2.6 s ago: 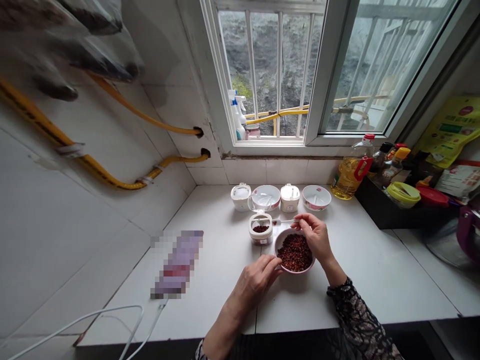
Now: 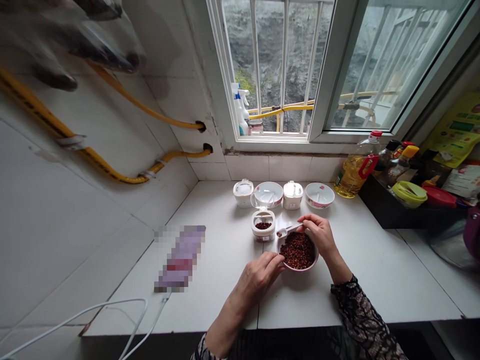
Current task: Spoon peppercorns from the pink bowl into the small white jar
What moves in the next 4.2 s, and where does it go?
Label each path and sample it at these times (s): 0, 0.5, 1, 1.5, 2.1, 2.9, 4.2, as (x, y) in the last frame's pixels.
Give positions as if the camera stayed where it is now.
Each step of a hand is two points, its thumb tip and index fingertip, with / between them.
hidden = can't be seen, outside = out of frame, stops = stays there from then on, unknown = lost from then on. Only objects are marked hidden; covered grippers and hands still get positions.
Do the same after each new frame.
small white plastic spoon: (289, 229) (277, 220) (289, 242) (292, 239) (273, 221) (289, 241) (287, 220)
right hand: (302, 220)/(297, 222) (294, 222)/(285, 223) (297, 232)/(290, 237) (303, 227)/(297, 230) (288, 223)/(280, 222) (299, 230)/(291, 235) (302, 217)/(295, 217)

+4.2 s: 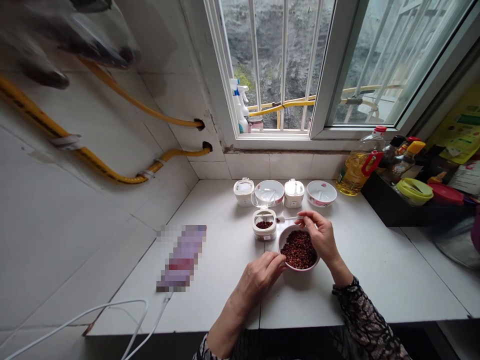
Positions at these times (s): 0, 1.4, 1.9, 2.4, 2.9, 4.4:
small white plastic spoon: (289, 219) (291, 240) (292, 238) (276, 221) (294, 235) (275, 222)
right hand: (303, 217)/(297, 216) (302, 228)/(294, 233) (304, 227)/(298, 230) (291, 223)/(282, 222) (303, 229)/(296, 233) (291, 223)/(281, 223)

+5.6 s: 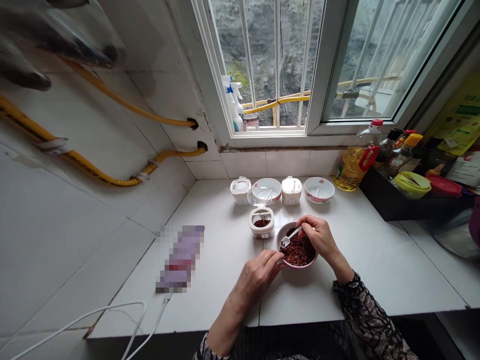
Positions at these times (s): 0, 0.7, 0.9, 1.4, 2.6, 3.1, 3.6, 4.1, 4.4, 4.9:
small white plastic spoon: (292, 236) (271, 219) (276, 218) (289, 239) (292, 232) (267, 220) (282, 217) (287, 240) (289, 239) (287, 243)
right hand: (303, 225)/(296, 229) (287, 221)/(276, 220) (293, 221)/(283, 221) (297, 229)/(291, 235) (305, 221)/(299, 224) (285, 218)/(276, 221) (298, 215)/(293, 215) (296, 228)/(291, 235) (299, 225)/(292, 232) (296, 228)/(290, 236)

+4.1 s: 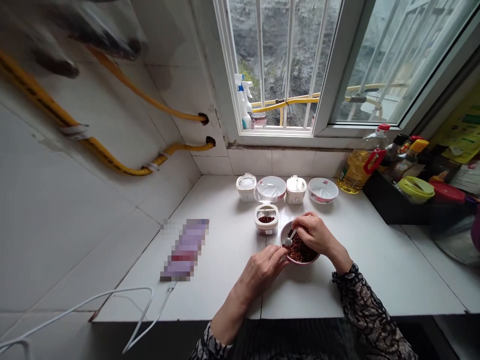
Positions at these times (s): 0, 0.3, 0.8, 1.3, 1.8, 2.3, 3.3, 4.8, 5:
small white plastic spoon: (291, 237) (292, 237) (290, 240) (292, 237) (294, 233) (283, 211) (294, 234) stops
right hand: (300, 226)/(294, 233) (302, 223)/(296, 230) (300, 226)/(294, 233) (300, 224)/(295, 231) (305, 222)/(299, 225) (298, 211)/(292, 211) (303, 222)/(297, 227) (298, 224)/(292, 230) (302, 222)/(294, 228)

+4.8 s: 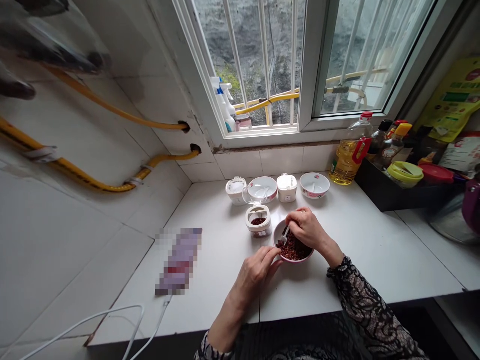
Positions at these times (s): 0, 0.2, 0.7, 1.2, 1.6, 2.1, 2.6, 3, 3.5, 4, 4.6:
small white plastic spoon: (286, 234) (286, 233) (287, 228) (266, 218) (289, 226) (287, 232) (289, 224) (270, 212) (289, 228) (288, 231) (285, 236)
right hand: (291, 221)/(285, 228) (295, 219)/(288, 225) (298, 215)/(291, 219) (281, 216)/(273, 217) (298, 215)/(292, 220) (296, 219)/(289, 225) (299, 212)/(295, 215) (285, 213)/(278, 212) (297, 218)/(291, 223) (298, 219)/(292, 223) (293, 224)/(286, 231)

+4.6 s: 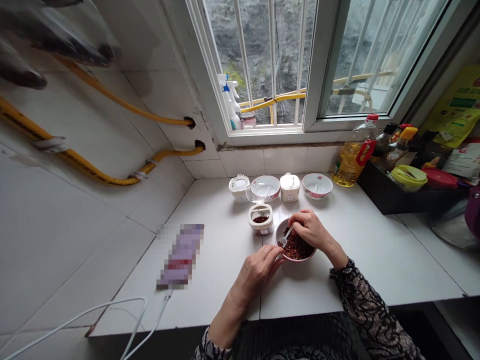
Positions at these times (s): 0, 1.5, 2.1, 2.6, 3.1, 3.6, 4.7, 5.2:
small white plastic spoon: (287, 235) (293, 224) (289, 230) (288, 233) (291, 229) (271, 214) (290, 229) (278, 209)
right hand: (295, 223)/(288, 230) (303, 213)/(297, 218) (299, 218)/(292, 223) (297, 220)/(291, 227) (301, 217)/(295, 222) (286, 213)/(278, 214) (300, 218)/(294, 222) (296, 207)/(290, 207)

